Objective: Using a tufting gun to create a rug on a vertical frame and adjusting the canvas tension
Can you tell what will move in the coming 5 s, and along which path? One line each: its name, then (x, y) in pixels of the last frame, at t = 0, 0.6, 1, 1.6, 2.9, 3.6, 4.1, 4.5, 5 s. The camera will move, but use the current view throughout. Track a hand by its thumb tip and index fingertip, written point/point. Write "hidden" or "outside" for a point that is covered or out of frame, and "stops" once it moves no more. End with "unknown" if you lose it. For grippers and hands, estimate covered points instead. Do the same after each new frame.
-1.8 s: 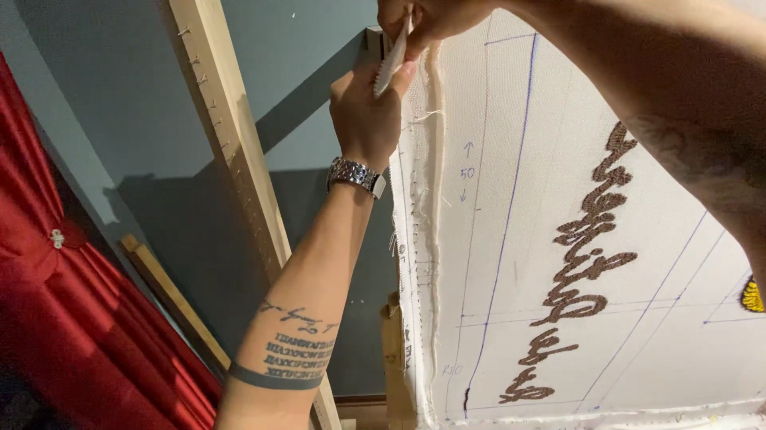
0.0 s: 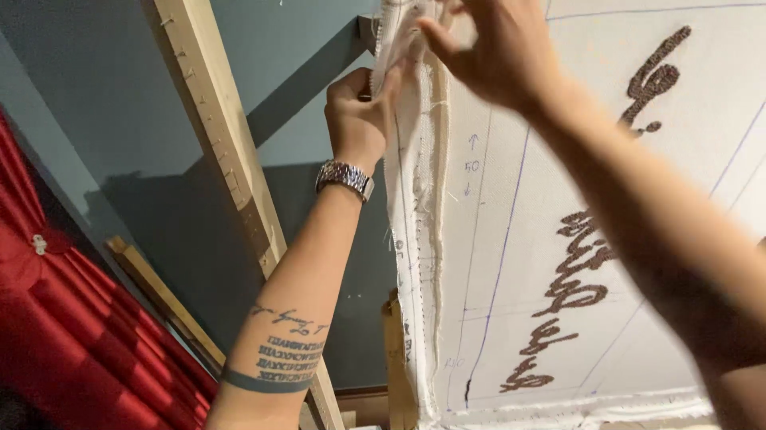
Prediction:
white tufting canvas with brown lettering: (557, 221) (579, 212) (581, 209) (563, 199) (578, 204) (568, 208) (568, 201) (564, 207) (567, 212)
left hand: (404, 67)/(378, 105) (433, 96)/(410, 124) (416, 101)/(406, 114) (406, 99)/(373, 121) (422, 151)/(373, 164) (416, 144)/(382, 150) (415, 140)/(399, 143) (423, 171)/(394, 188) (431, 180)/(398, 185)

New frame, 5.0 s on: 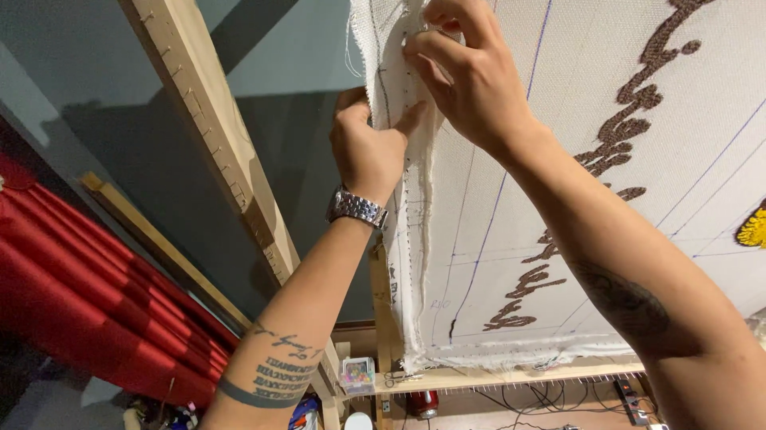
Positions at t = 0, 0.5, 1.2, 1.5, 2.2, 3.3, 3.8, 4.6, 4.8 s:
white tufting canvas with brown lettering: (580, 143) (580, 151) (574, 145) (569, 144) (574, 162) (574, 157) (576, 150) (575, 144) (570, 142)
left hand: (422, 104)/(383, 110) (409, 103)/(384, 108) (394, 102)/(381, 117) (395, 101)/(391, 100) (423, 135)/(398, 148) (404, 132)/(400, 134) (399, 128)/(399, 131) (405, 126)/(399, 118) (401, 127)/(398, 120)
right hand: (412, 46)/(412, 51) (414, 48)/(416, 52) (410, 45)/(413, 46) (416, 73)/(419, 62) (408, 105)/(411, 106) (405, 104)/(411, 106) (414, 118)/(413, 106) (423, 116)/(443, 107) (418, 123)/(447, 109)

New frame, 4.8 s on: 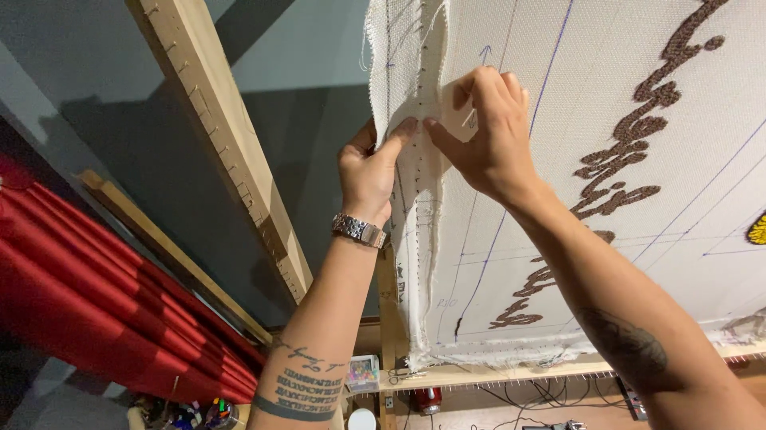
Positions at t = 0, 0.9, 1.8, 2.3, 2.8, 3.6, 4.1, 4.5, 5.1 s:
white tufting canvas with brown lettering: (586, 143) (585, 150) (594, 167) (598, 167) (591, 165) (587, 169) (583, 170) (579, 175) (591, 178)
left hand: (411, 127)/(406, 120) (427, 160)/(403, 170) (423, 168)/(412, 192) (429, 163)/(410, 154) (427, 165)/(413, 158) (417, 165)/(410, 159) (425, 156)/(405, 164) (417, 203)/(404, 206) (428, 193)/(414, 212)
right hand: (428, 123)/(459, 108) (421, 134)/(422, 135) (419, 144)/(425, 149) (424, 140)/(424, 148) (423, 143)/(423, 147) (422, 147)/(422, 145) (433, 150)/(440, 156) (431, 173)/(431, 176) (427, 170)/(430, 176)

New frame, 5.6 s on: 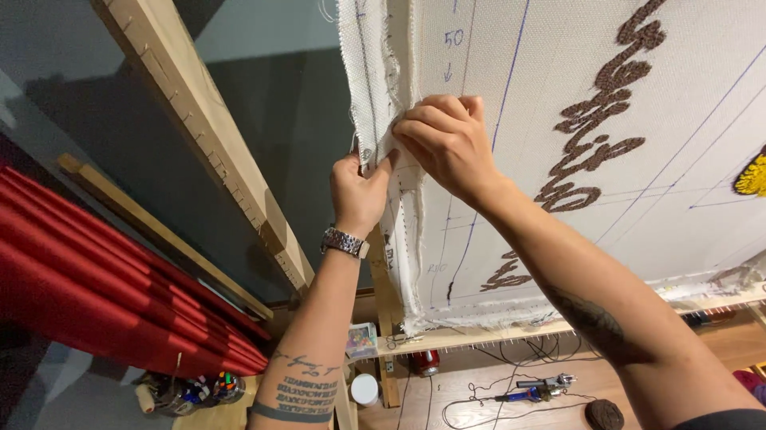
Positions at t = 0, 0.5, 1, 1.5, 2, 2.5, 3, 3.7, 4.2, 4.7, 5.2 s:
white tufting canvas with brown lettering: (572, 125) (566, 125) (562, 123) (560, 136) (564, 139) (567, 143) (561, 143) (555, 139) (566, 152) (587, 169) (593, 168)
left hand: (392, 155)/(386, 174) (387, 156)/(378, 164) (395, 142)/(382, 147) (389, 189)/(383, 190) (402, 180)/(388, 201) (400, 175)/(384, 188) (389, 176)/(383, 189) (389, 170)/(380, 175) (401, 193)/(385, 208) (410, 202)/(392, 221) (412, 206)/(396, 220)
right hand: (398, 128)/(399, 134) (397, 128)/(399, 134) (403, 132)/(409, 133) (400, 153)/(403, 161) (398, 153)/(401, 160) (399, 154)/(398, 158) (397, 154)/(395, 157) (400, 167)/(400, 168) (408, 207)/(405, 204) (502, 217)/(498, 209) (518, 208)/(508, 203)

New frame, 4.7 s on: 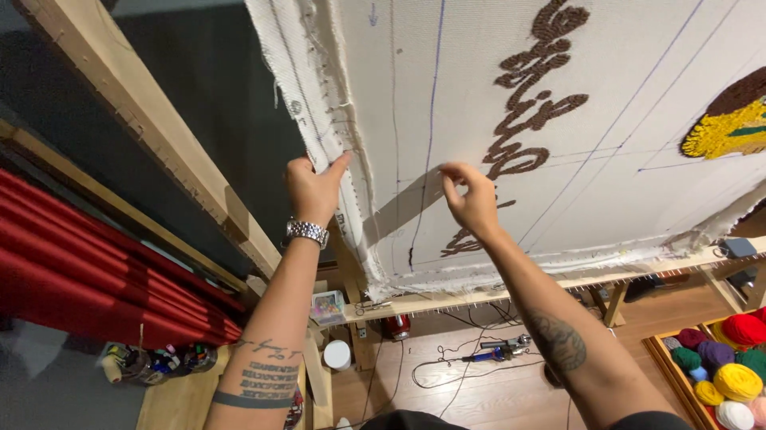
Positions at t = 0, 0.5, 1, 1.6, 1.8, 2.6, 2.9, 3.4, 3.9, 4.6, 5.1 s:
white tufting canvas with brown lettering: (521, 125) (529, 125) (514, 122) (498, 122) (497, 119) (484, 115) (477, 113) (478, 115) (483, 126) (485, 133) (485, 135)
left hand: (346, 162)/(327, 182) (350, 167)/(333, 181) (342, 165)/(332, 175) (327, 165)/(322, 176) (330, 164)/(325, 180) (327, 164)/(315, 180) (325, 163)/(315, 173) (331, 152)/(319, 157) (333, 178)/(320, 177) (345, 179)/(332, 183) (332, 177)/(325, 195)
right hand: (443, 178)/(438, 170) (457, 168)/(448, 163) (353, 154)/(345, 148) (337, 148)/(334, 149) (335, 148)/(334, 149) (328, 149)/(322, 143) (335, 144)/(326, 141) (331, 138)/(325, 135) (331, 162)/(327, 157) (328, 169)/(331, 168) (330, 169)/(332, 167)

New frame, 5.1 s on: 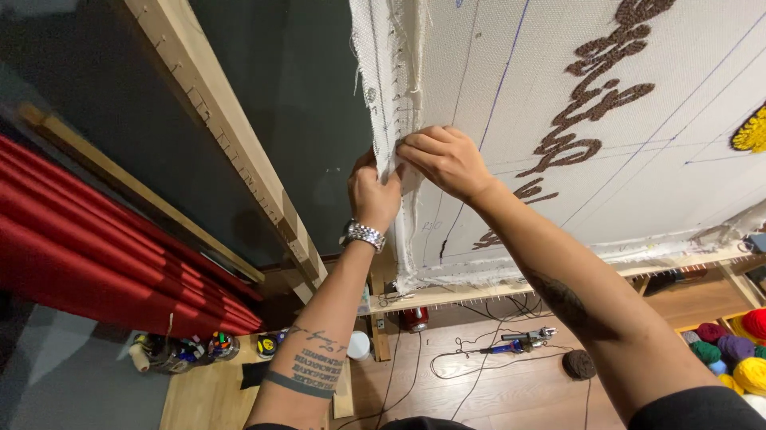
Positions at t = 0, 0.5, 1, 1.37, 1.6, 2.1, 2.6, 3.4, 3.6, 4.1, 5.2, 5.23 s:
left hand: (398, 163)/(390, 181) (396, 161)/(380, 175) (397, 159)/(380, 167) (396, 162)/(380, 162) (401, 192)/(385, 198) (410, 186)/(386, 193) (409, 185)/(375, 170) (396, 188)/(379, 201) (397, 186)/(377, 199) (397, 184)/(372, 188) (402, 213)/(395, 213) (401, 214)/(395, 213)
right hand: (403, 154)/(403, 152) (402, 151)/(402, 151) (408, 154)/(413, 152) (409, 160)/(406, 161) (405, 171)/(406, 169) (405, 170)/(406, 169) (405, 168)/(405, 167) (411, 168)/(409, 168) (411, 171)/(418, 166) (413, 176)/(425, 173) (412, 190)/(413, 191) (412, 190)/(413, 192)

